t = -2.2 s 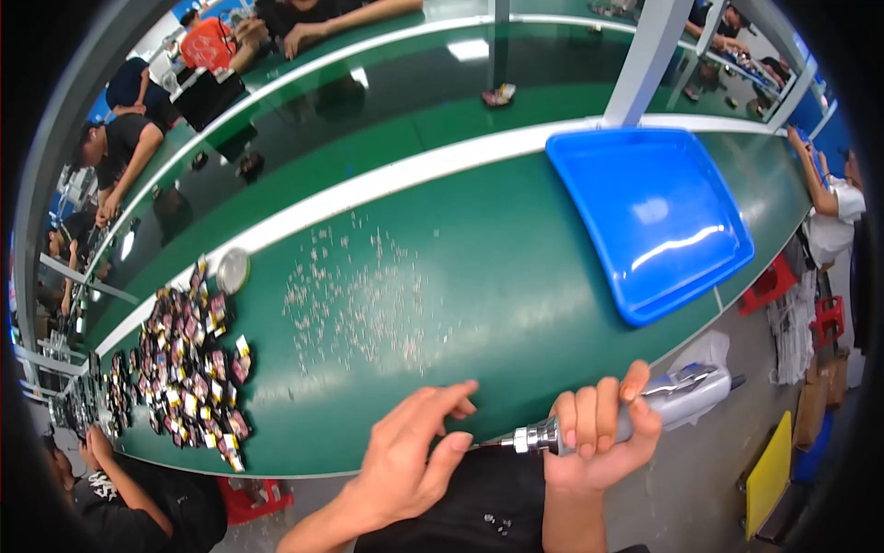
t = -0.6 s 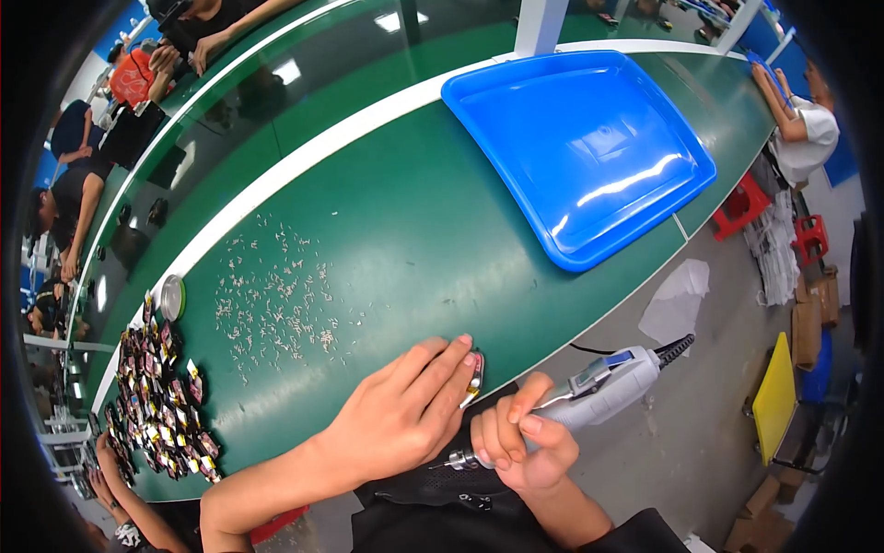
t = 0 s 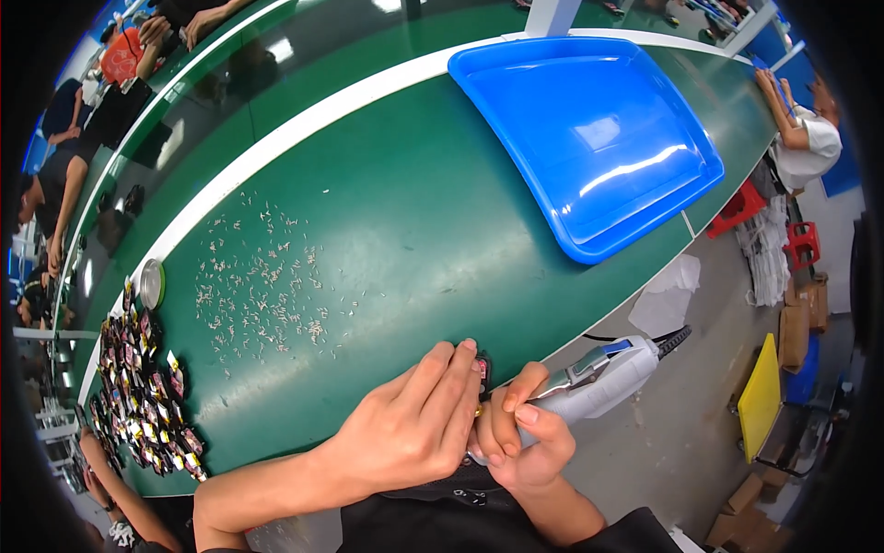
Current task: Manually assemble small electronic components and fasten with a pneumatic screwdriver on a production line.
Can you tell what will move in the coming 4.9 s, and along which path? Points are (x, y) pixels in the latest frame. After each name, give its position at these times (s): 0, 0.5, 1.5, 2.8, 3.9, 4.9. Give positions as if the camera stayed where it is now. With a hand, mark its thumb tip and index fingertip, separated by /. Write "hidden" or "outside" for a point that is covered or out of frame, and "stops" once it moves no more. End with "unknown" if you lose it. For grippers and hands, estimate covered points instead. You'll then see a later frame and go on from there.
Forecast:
silver powered screwdriver: (573, 395) (656, 326) (625, 325) (578, 323) (539, 445) (571, 412)
tiny silver screw: hidden hidden hidden hidden (383, 489) (430, 462)
left hand: (440, 399)/(466, 363) (448, 411)/(460, 378) (456, 414)/(453, 381) (206, 332)/(202, 312) (373, 491)/(395, 489) (423, 462)/(422, 467)
right hand: (527, 406)/(512, 405) (677, 321)/(653, 332) (547, 374)/(563, 353) (570, 308)/(553, 304) (575, 420)/(551, 420) (588, 395)/(576, 390)

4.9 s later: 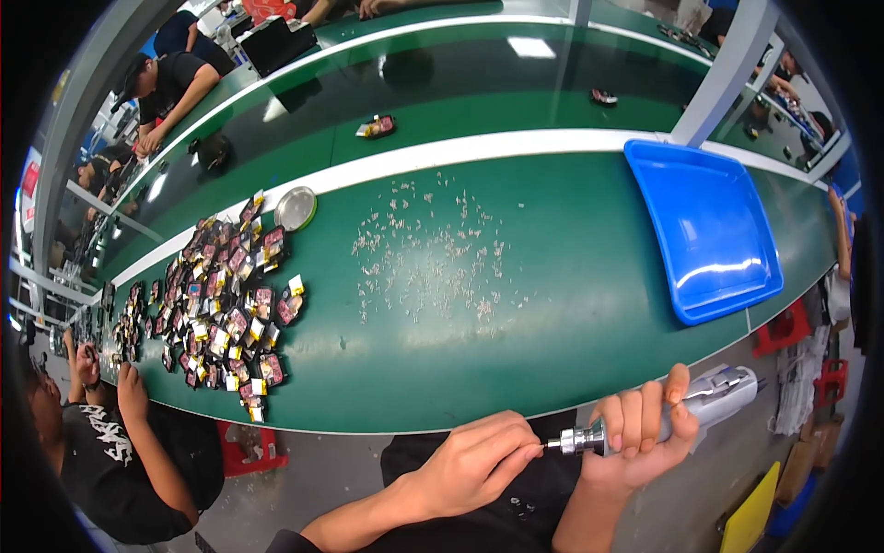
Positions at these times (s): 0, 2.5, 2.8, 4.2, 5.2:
silver powered screwdriver: (670, 412) hidden hidden (587, 424) (650, 372)
small black and pink component: (604, 97) (560, 219) hidden (513, 362) (510, 357)
left hand: (533, 446)/(531, 449) (548, 232)/(551, 205) (496, 395)/(507, 355) (480, 413)/(487, 388) (475, 428)/(488, 398)
right hand: (682, 402)/(678, 394) (684, 323)/(678, 322) (675, 339)/(673, 338) (535, 427)/(531, 419) (667, 373)/(660, 374)

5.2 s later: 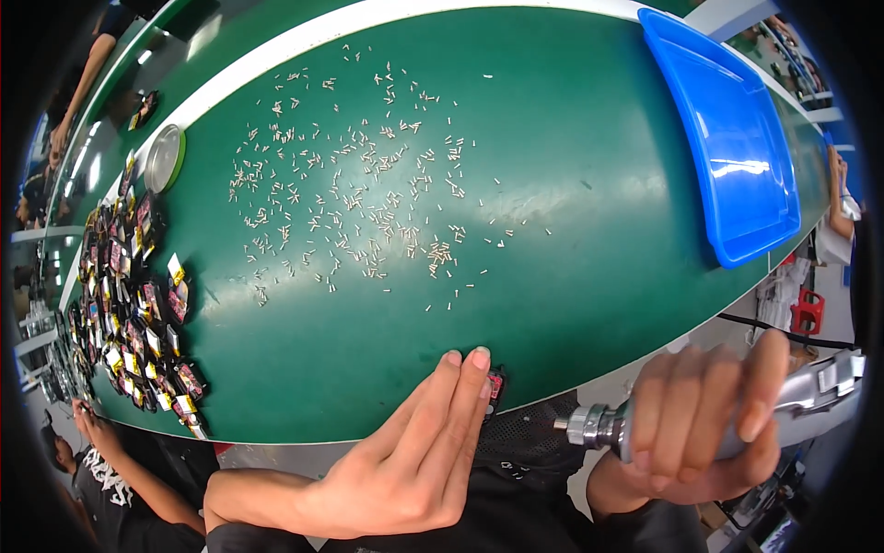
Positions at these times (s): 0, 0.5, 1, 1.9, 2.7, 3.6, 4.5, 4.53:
silver powered screwdriver: (725, 408) (692, 366) (699, 408) (699, 311) (700, 311) (715, 437) (716, 415) (715, 414)
tiny silver screw: hidden hidden hidden hidden hidden (481, 478) (515, 444) (514, 444)
left hand: (448, 423)/(460, 381) (449, 419)/(467, 384) (455, 412)/(468, 380) (135, 301)/(108, 270) (229, 220)/(217, 216) (462, 478)/(490, 480) (508, 438)/(517, 436) (507, 437)/(519, 433)
right hand: (754, 427)/(737, 409) (736, 370)/(710, 369) (634, 468)/(646, 422) (695, 292)/(681, 297) (698, 297)/(686, 302) (753, 414)/(746, 422) (759, 388)/(748, 392) (758, 385)/(748, 390)

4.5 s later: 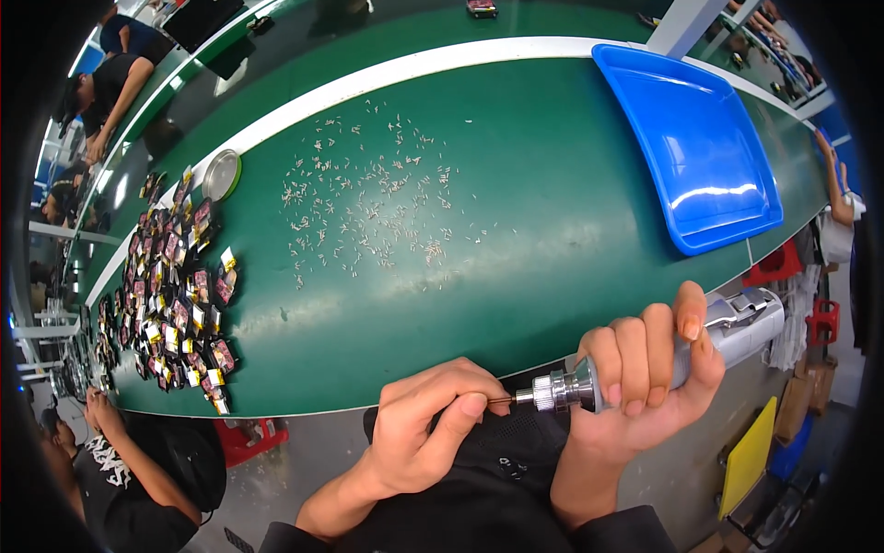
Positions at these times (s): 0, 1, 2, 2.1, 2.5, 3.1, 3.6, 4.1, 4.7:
silver powered screwdriver: (666, 359) (652, 300) (662, 312) (669, 331) (622, 367) (564, 398) (564, 395) (663, 374) (628, 323)
small black and pink component: (481, 8) (481, 8) (490, 189) (472, 299) (445, 367) (467, 362) (482, 363) (486, 373) (487, 372)
tiny silver screw: (490, 402) (487, 370) (509, 395) (511, 397) (467, 435) (423, 465) hidden hidden (480, 358)
left hand: (483, 392)/(496, 395) (424, 60)/(417, 27) (423, 232)/(472, 182) (423, 334)/(460, 279) (416, 396)/(435, 352) (437, 378)/(453, 347) (461, 390)/(471, 364) (454, 401)/(467, 371) (453, 399)/(465, 375)
right hand: (707, 329)/(693, 331) (641, 290)/(629, 279) (649, 312)/(636, 305) (662, 323)/(652, 318) (625, 361)/(615, 354) (545, 406)/(531, 399) (537, 401)/(523, 392) (677, 376)/(655, 371) (657, 306)/(639, 314)

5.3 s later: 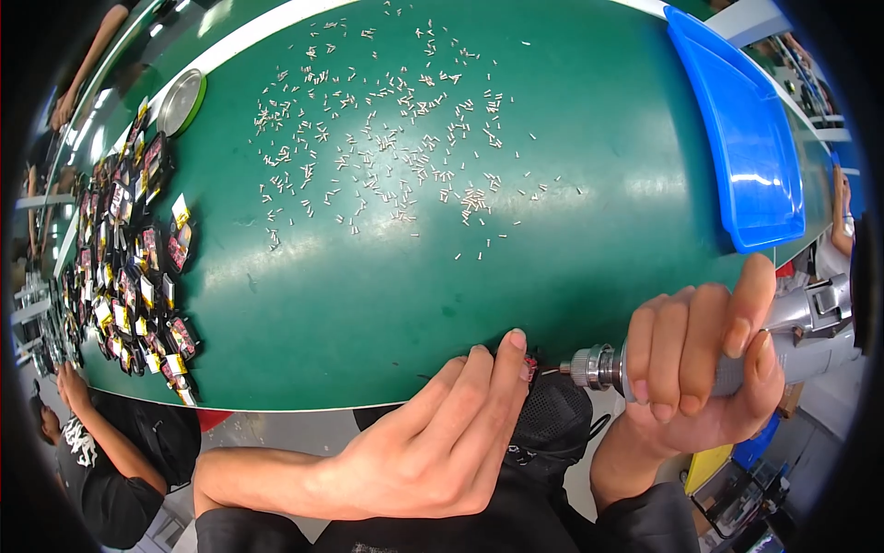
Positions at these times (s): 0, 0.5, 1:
silver powered screwdriver: (732, 348) (745, 387) (757, 368)
left hand: (480, 396)/(496, 367) (483, 398)/(499, 365) (503, 404)/(512, 363)
right hand: (767, 334)/(739, 333) (716, 418)/(692, 387) (696, 418)/(701, 375)

